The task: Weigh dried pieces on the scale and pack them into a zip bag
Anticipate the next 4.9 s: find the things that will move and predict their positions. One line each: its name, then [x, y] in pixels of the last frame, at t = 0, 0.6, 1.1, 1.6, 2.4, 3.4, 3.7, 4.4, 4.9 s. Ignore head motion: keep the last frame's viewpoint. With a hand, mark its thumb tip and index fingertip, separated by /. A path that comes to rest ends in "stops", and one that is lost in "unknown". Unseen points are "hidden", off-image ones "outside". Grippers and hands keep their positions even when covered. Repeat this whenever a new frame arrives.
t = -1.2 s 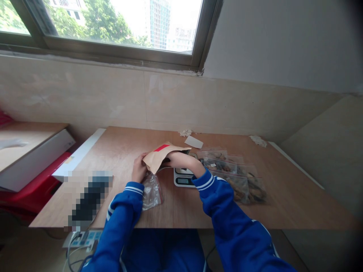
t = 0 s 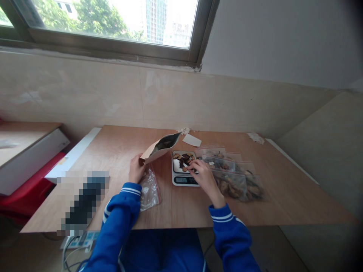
brown paper pouch with red label: [160, 148] [159, 146] [147, 138] [149, 140] [169, 165] [147, 136] [150, 136] stops
clear zip bag: [150, 190] [150, 190] [150, 190] [150, 190] [147, 191] [149, 189] [146, 191] [166, 185] [156, 167]
left hand: [146, 162]/[145, 155] [146, 163]/[146, 157] [145, 159]/[141, 161] [144, 160]/[139, 156] [150, 180]/[146, 171] [144, 154]/[140, 152] [145, 156]/[140, 153] [166, 182]/[166, 189] [160, 171]/[158, 181]
right hand: [190, 166]/[188, 169] [207, 178]/[200, 172] [213, 189]/[206, 187] [212, 188]/[207, 181] [205, 181]/[202, 175] [167, 185]/[161, 182] [155, 189]/[155, 188] [166, 184]/[167, 182] [179, 172]/[178, 175]

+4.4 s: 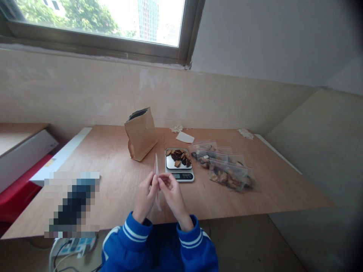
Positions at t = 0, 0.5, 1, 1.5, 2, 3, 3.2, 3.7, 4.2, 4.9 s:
clear zip bag: [157, 180] [147, 162] [158, 173] [160, 175] [156, 172] [162, 171] [160, 173] [158, 171] [156, 170] [160, 171]
bunch of dried brown pieces: [179, 157] [179, 157] [179, 157] [179, 157] [179, 156] [173, 159] [169, 163] [166, 163] [175, 152] [169, 150]
left hand: [158, 177]/[158, 184] [151, 166]/[149, 176] [160, 176]/[161, 184] [149, 167]/[146, 178] [149, 165]/[149, 176] [156, 163]/[156, 173] [156, 164]/[157, 173] [151, 164]/[154, 173] [148, 164]/[151, 174] [153, 164]/[156, 173]
right hand: [158, 179]/[159, 177] [170, 166]/[170, 169] [161, 170]/[163, 179] [178, 163]/[177, 168] [178, 162]/[184, 151] [171, 160]/[167, 158] [166, 165]/[164, 164] [160, 153]/[156, 155] [171, 155]/[172, 152] [162, 144]/[161, 153]

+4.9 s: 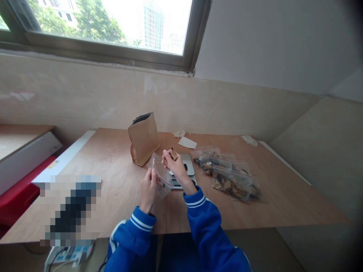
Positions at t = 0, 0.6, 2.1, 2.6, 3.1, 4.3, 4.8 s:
clear zip bag: [162, 177] [159, 177] [157, 177] [161, 177] [166, 180] [167, 189] [167, 189]
bunch of dried brown pieces: [171, 156] [159, 178] [158, 178] [161, 178] [166, 185] [167, 197] [167, 196]
left hand: [155, 169]/[157, 179] [149, 169]/[153, 180] [148, 170]/[152, 181] [151, 172]/[155, 182] [148, 176]/[148, 173] [151, 177]/[153, 178] [156, 178]/[156, 179]
right hand: [165, 150]/[164, 158] [167, 159]/[166, 156] [185, 165]/[182, 164] [171, 161]/[167, 156] [179, 174]/[172, 173] [189, 178]/[185, 176] [185, 178]/[183, 177]

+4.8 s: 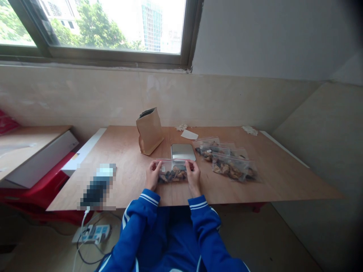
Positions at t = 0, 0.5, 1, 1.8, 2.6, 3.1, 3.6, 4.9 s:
clear zip bag: [172, 172] [173, 172] [172, 173] [172, 173] [169, 172] [166, 172] [163, 172] [169, 175]
bunch of dried brown pieces: [172, 175] [173, 176] [172, 177] [172, 177] [168, 176] [166, 175] [163, 175] [169, 179]
left hand: [162, 163]/[162, 164] [163, 163]/[163, 164] [164, 163]/[164, 164] [166, 165]/[165, 165] [163, 164]/[164, 163] [157, 165]/[158, 164] [153, 164]/[157, 167] [154, 162]/[155, 167]
right hand: [187, 162]/[186, 162] [189, 162]/[187, 162] [184, 163]/[183, 164] [180, 165]/[181, 164] [165, 163]/[166, 165] [162, 163]/[163, 165] [161, 164]/[163, 166] [182, 168]/[178, 171]

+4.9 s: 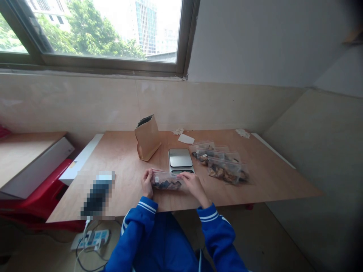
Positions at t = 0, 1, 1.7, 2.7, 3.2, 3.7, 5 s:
brown paper pouch with red label: [148, 138] [156, 140] stops
clear zip bag: [168, 181] [221, 178] [222, 179] [221, 179] [221, 179] [194, 179] [158, 179]
bunch of dried brown pieces: [168, 185] [220, 182] [220, 183] [219, 182] [219, 183] [194, 183] [158, 183]
left hand: [152, 170]/[154, 174] [152, 155]/[145, 145] [150, 158]/[143, 148] [149, 180]/[151, 175] [149, 179]/[149, 174] [164, 182]/[167, 182] [161, 173]/[163, 182]
right hand: [180, 175]/[176, 178] [228, 174]/[230, 170] [228, 174]/[229, 170] [225, 175]/[224, 169] [223, 174]/[222, 169] [197, 171]/[196, 173] [161, 173]/[162, 178]

